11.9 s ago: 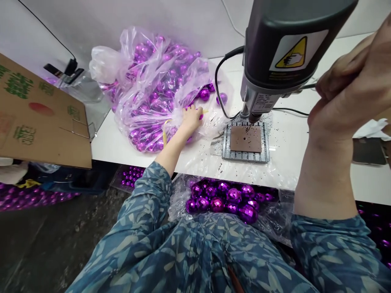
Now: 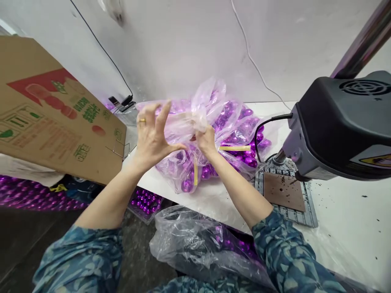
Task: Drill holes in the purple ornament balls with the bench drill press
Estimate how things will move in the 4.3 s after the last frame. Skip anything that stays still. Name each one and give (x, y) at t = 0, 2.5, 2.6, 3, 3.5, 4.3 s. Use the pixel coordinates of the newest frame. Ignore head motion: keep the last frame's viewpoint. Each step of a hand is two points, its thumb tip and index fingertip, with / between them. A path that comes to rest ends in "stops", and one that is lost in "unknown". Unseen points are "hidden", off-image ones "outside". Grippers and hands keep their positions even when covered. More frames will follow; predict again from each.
plastic bag of purple balls with yellow tie: (208, 142) (198, 129) (198, 130) (198, 133) (199, 134) (191, 133)
left hand: (192, 150)/(182, 119) (177, 112)/(173, 107) (174, 120)/(172, 115) (176, 126)/(176, 117) (177, 117)/(170, 99) (238, 136)/(240, 134)
right hand: (183, 125)/(187, 122) (181, 163)/(188, 154) (190, 165)/(197, 154) (220, 169)/(229, 161) (234, 162)/(243, 157) (230, 164)/(240, 159)

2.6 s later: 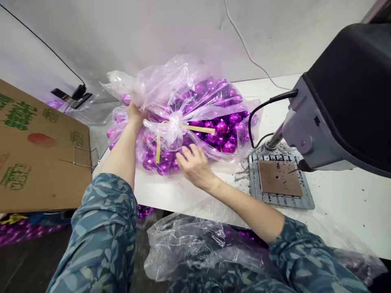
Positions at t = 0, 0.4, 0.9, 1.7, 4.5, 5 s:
shiny purple ornament ball: hidden hidden hidden hidden (231, 145) (251, 166)
plastic bag of purple balls with yellow tie: (180, 120) (181, 124) (182, 125) (172, 125) (179, 134) (179, 134)
left hand: (147, 112)/(143, 104) (151, 118)/(149, 107) (148, 107)/(132, 82) (227, 122)/(229, 120) (232, 154)/(234, 144) (246, 157)/(248, 156)
right hand: (177, 164)/(183, 151) (212, 163)/(221, 152) (226, 152)/(235, 145) (222, 155)/(232, 148) outside unknown

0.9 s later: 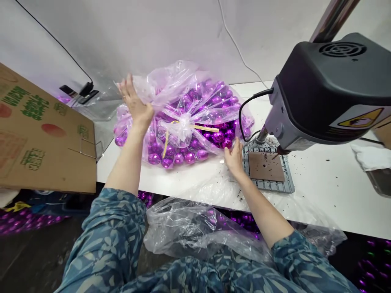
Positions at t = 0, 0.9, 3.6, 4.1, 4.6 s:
shiny purple ornament ball: hidden hidden (226, 139) (242, 155) (252, 158)
plastic bag of purple balls with yellow tie: (182, 120) (173, 120) (180, 125) stops
drill press lever with red knob: hidden (389, 86) (358, 78) (356, 82) (350, 87)
left hand: (153, 101)/(140, 79) (223, 118)/(225, 117) (226, 147)/(229, 139) (237, 147)/(239, 147) (252, 156)/(246, 152)
right hand: (221, 145)/(230, 140) (218, 148)/(227, 142) outside/(386, 77) outside outside

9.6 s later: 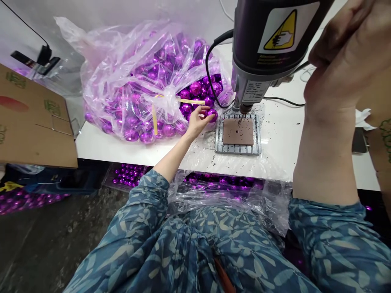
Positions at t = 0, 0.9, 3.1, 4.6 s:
shiny purple ornament ball: (211, 116) (240, 128) hidden hidden
left hand: (214, 115)/(211, 109) (241, 135)/(238, 120) (227, 192)/(233, 184) (234, 132)/(230, 120)

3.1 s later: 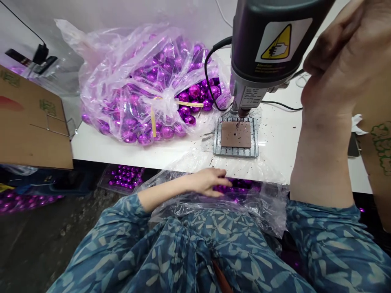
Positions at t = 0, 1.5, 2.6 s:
shiny purple ornament ball: hidden (230, 128) (238, 130)
drill press lever with red knob: hidden (307, 72) (298, 86)
left hand: (225, 194)/(231, 186) (232, 134)/(228, 123) (239, 139)/(236, 124)

